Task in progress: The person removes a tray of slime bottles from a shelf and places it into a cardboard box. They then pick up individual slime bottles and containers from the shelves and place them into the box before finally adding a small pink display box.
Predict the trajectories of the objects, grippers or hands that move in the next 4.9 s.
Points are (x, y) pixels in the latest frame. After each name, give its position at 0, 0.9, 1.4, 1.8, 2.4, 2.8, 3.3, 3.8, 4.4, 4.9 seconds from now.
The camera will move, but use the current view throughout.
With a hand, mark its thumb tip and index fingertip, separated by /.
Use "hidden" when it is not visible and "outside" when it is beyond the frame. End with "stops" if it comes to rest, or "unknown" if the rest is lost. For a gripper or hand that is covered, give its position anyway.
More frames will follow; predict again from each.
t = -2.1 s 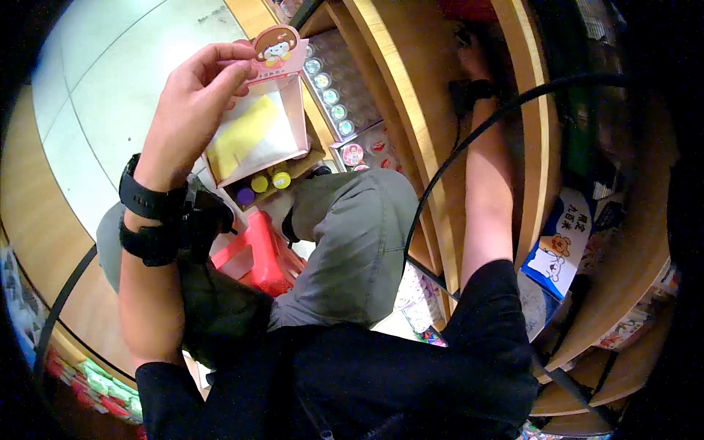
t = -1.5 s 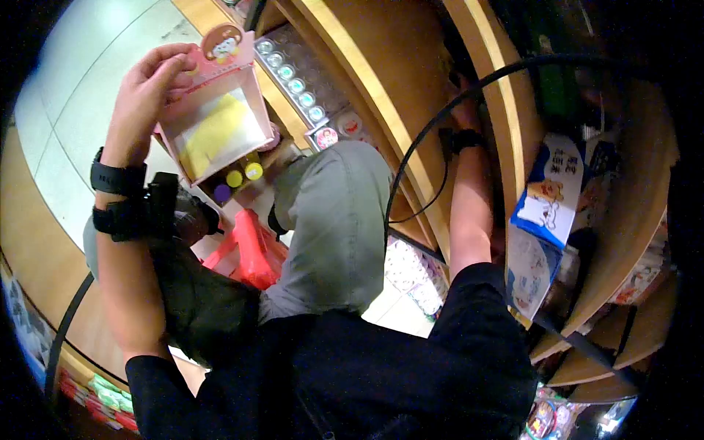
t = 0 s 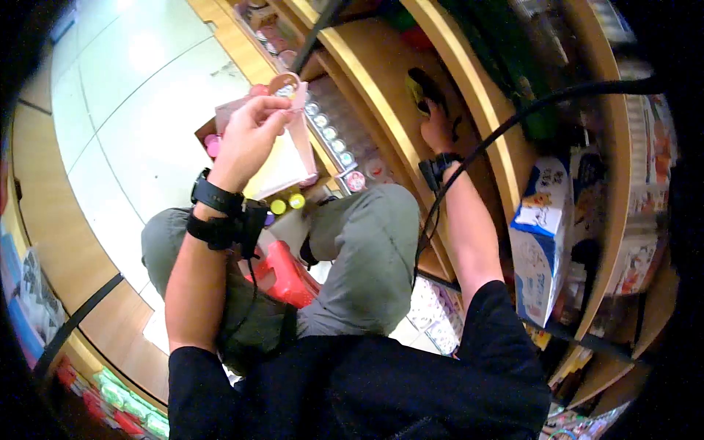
gray and yellow cleaning cloth: (422, 88) (316, 41) (372, 109) (450, 245) (476, 249) (473, 261) (475, 246) (430, 275) (391, 273) (393, 245)
left hand: (279, 107)/(283, 101) (261, 96)/(264, 92) (258, 113)/(262, 105) (261, 126)/(264, 116) (264, 135)/(267, 129) (265, 145)/(264, 140) (297, 142)/(298, 136) (297, 132)/(300, 125) (262, 155)/(259, 149) (240, 177)/(236, 170)
right hand: (429, 122)/(431, 102) (332, 59)/(318, 44) (394, 142)/(380, 121) (452, 274)/(453, 258) (475, 259)/(481, 249) (484, 236)/(489, 229) (476, 245)/(481, 240) (428, 295)/(435, 281) (397, 279)/(394, 271) (400, 241)/(401, 244)

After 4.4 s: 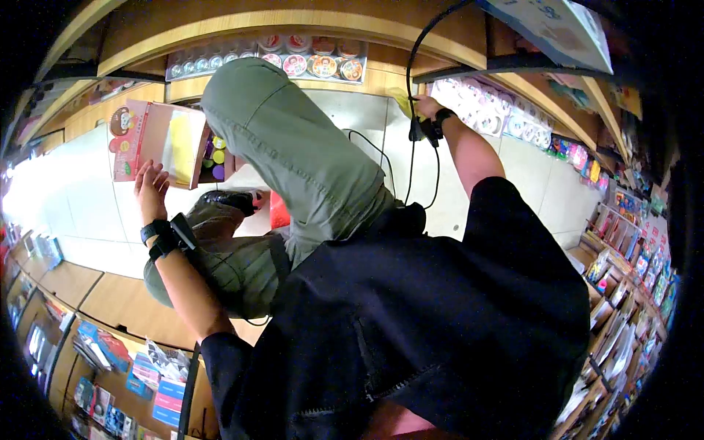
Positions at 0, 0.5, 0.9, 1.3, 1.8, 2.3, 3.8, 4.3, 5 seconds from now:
gray and yellow cleaning cloth: (403, 101) (389, 72) (392, 70) hidden hidden hidden hidden hidden hidden
left hand: (149, 164)/(151, 158) (148, 193)/(151, 187) (142, 188)/(145, 178) (110, 185)/(111, 174) (96, 227)/(94, 217) (95, 229)/(97, 218) (98, 218)/(101, 208) (99, 214)/(102, 205) (102, 207)/(103, 197)
right hand: (412, 103)/(406, 97) (391, 62)/(399, 65) (386, 91)/(388, 93) (397, 67)/(390, 59) (135, 109)/(144, 100) (175, 145)/(171, 139) (168, 128)/(168, 123) (166, 130)/(166, 125) (188, 152)/(184, 141)

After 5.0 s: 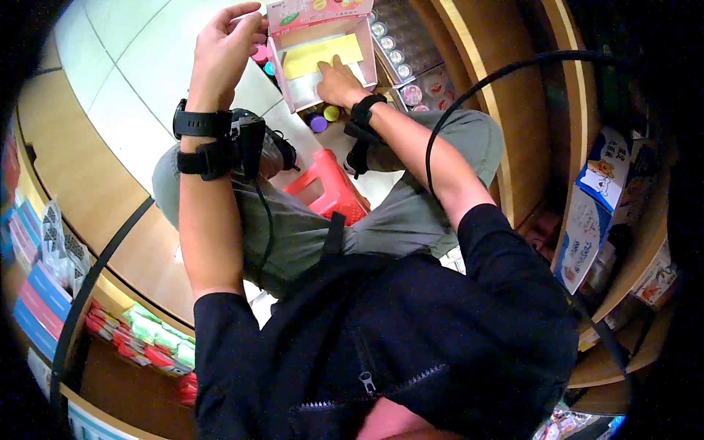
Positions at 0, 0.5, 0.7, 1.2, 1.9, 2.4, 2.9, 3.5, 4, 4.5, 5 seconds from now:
pink display box: (321, 49) (321, 49) (321, 49) (321, 49) (315, 47) (317, 50) (339, 42) (473, 62) (407, 85) (401, 98) (423, 79)
yellow paper slip: (321, 55) (328, 48) (328, 47) (321, 53) (316, 52) (316, 58) (335, 51) (461, 71) (404, 97) (394, 111) (414, 94)
left hand: (258, 12)/(259, 4) (263, 14)/(262, 6) (260, 14)/(261, 6) (265, 9)/(266, 3) (254, 11)/(258, 4) (251, 21)/(250, 13) (247, 1)/outside (270, 11)/(270, 2) (339, 23)/outside (349, 39)/(353, 13) (335, 18)/outside
right hand: (323, 80)/(324, 65) (297, 75)/(289, 67) (293, 69)/(283, 59) (315, 86)/(322, 84) (370, 66)/(371, 63) (361, 74)/(362, 72) (404, 72)/(404, 66) (510, 122)/(508, 121) (467, 135)/(466, 127) (464, 141)/(464, 131) (483, 134)/(480, 127)

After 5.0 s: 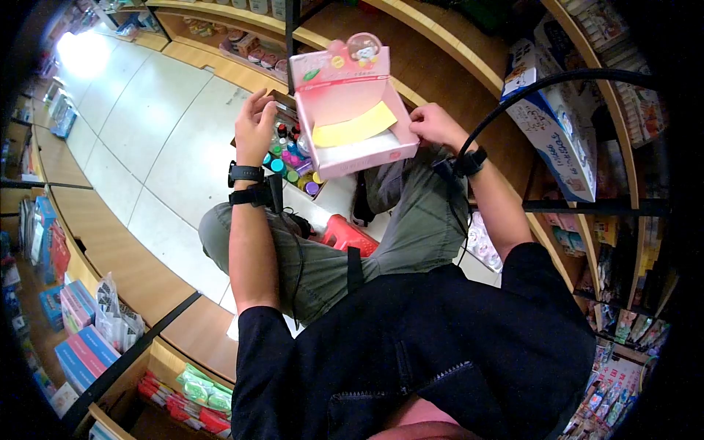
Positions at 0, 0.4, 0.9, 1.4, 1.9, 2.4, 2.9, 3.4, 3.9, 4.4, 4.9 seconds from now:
pink display box: (351, 113) (406, 81) (400, 56) (394, 57) (380, 45) (354, 26) (348, 18) (346, 20) (357, 48) stops
yellow paper slip: (354, 128) (402, 94) (397, 59) (396, 64) (380, 52) (360, 33) (355, 23) (354, 23) hidden hidden hidden
yellow-capped slime bottle: (330, 165) (330, 165) (330, 165) (330, 165) (330, 165) (330, 165) (330, 165) (330, 165) (330, 165) (324, 164) (323, 147)
left hand: (272, 101)/(266, 87) (274, 106)/(274, 99) (274, 109)/(273, 102) (276, 108)/(273, 100) (280, 106)/(276, 99) (279, 104)/(274, 98) (271, 104)/(268, 97) (270, 107)/(267, 100) (241, 110)/(238, 105) (250, 109)/(248, 106) (271, 115)/(266, 106)
right hand: (412, 123)/(410, 122) (448, 110)/(448, 114) (425, 80)/(426, 84) (424, 84)/(428, 85) (400, 71)/(401, 76) (380, 51)/(381, 57) (373, 35)/(374, 43) (375, 39)/(376, 47) (339, 115)/(338, 116) (327, 166)/(323, 152) (326, 148)/(319, 129)

